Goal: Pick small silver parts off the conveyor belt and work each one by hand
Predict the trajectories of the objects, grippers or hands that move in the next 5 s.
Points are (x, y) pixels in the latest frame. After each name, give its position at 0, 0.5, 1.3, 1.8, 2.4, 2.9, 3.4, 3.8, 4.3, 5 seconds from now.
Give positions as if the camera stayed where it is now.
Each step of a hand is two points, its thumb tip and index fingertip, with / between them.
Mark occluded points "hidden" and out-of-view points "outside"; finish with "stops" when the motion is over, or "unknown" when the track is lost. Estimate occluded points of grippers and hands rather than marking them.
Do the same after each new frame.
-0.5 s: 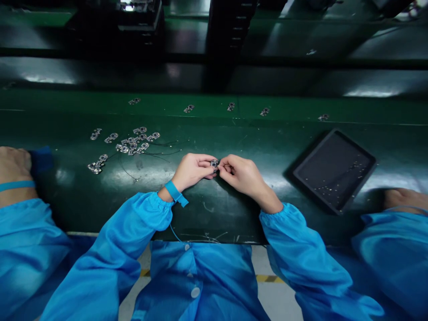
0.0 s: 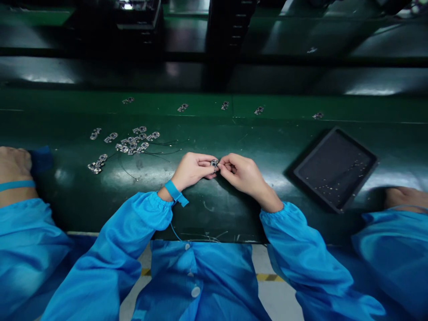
small silver part: (215, 164) (215, 164) (215, 166) (223, 166) (217, 164) (206, 151) (188, 91) (175, 91) stops
small silver part: (225, 105) (225, 105) (225, 105) (225, 105) (225, 105) (225, 105) (225, 105) (157, 107) (198, 154) (213, 155)
left hand: (221, 170)/(222, 164) (221, 170)/(222, 165) (222, 171)/(222, 168) (221, 170)/(218, 164) (217, 168)/(220, 167) (213, 166)/(214, 153) (211, 168)/(215, 164) (208, 167)/(214, 162) (205, 149)/(209, 153) (216, 162)/(214, 158)
right hand: (222, 168)/(221, 169) (222, 167)/(221, 168) (221, 167)/(221, 167) (221, 165)/(221, 168) (221, 165)/(222, 168) (227, 148)/(228, 149) (202, 89)/(212, 89) (181, 110)/(184, 112) (217, 159)/(213, 161) (222, 164)/(218, 164)

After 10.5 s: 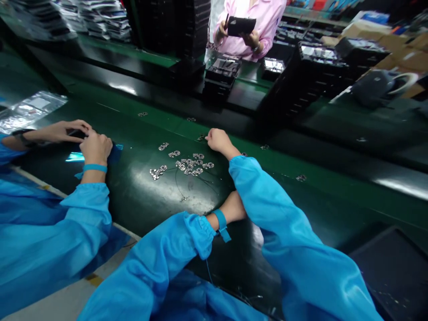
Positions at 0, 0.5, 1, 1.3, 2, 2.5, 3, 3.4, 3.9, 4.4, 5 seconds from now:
small silver part: (202, 137) (260, 192) (284, 209) (284, 209) (283, 209) (285, 211) (283, 211) (283, 212) (284, 213) (282, 209) (281, 209)
right hand: (208, 138)/(209, 140) (264, 195)/(266, 199) (274, 212)/(270, 211) (274, 212)/(270, 213) (272, 212)/(270, 214) (274, 211)/(274, 214) (272, 211)/(271, 212) (271, 209)/(269, 212) (272, 210)/(269, 215) (274, 209)/(271, 210) (269, 214)/(267, 215)

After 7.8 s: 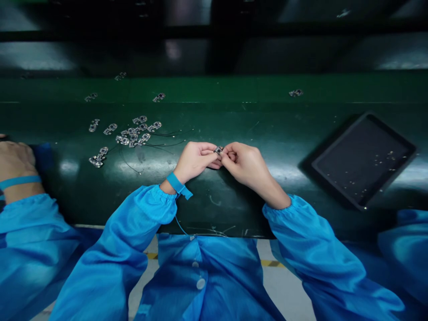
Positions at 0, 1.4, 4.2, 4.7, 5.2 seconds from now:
small silver part: (219, 152) (219, 154) (153, 76) stops
small silver part: (296, 93) (296, 93) (296, 93) (296, 93) (225, 60)
right hand: (224, 156)/(225, 159) (225, 152)/(224, 157) (44, 97)/(38, 95) (159, 93)/(161, 92) (215, 88)/(219, 92)

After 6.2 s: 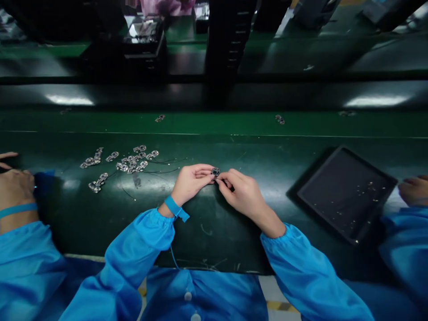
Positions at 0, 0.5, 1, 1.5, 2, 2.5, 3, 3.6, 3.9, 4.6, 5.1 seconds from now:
small silver part: (215, 174) (216, 175) (216, 177) (216, 176) (216, 176) (217, 178) (217, 178) (217, 144) (192, 122) stops
small silver part: (280, 119) (280, 119) (280, 119) (280, 119) (280, 119) (280, 119) (280, 119) (280, 119) (256, 120) (226, 121) (209, 141)
left hand: (217, 177)/(216, 170) (216, 181)/(218, 174) (218, 181)/(218, 175) (218, 181)/(217, 174) (218, 181)/(218, 175) (219, 183)/(219, 176) (219, 183)/(219, 177) (210, 173)/(207, 160) (210, 174)/(212, 169) (210, 175)/(214, 174) (196, 158)/(206, 164)
right hand: (222, 181)/(218, 182) (223, 180)/(222, 182) (223, 182)/(221, 184) (223, 180)/(223, 183) (223, 180)/(223, 182) (222, 180)/(221, 179) (222, 181)/(222, 182) (218, 146)/(221, 149) (214, 113)/(224, 112) (226, 126)/(231, 126) (211, 143)/(214, 146)

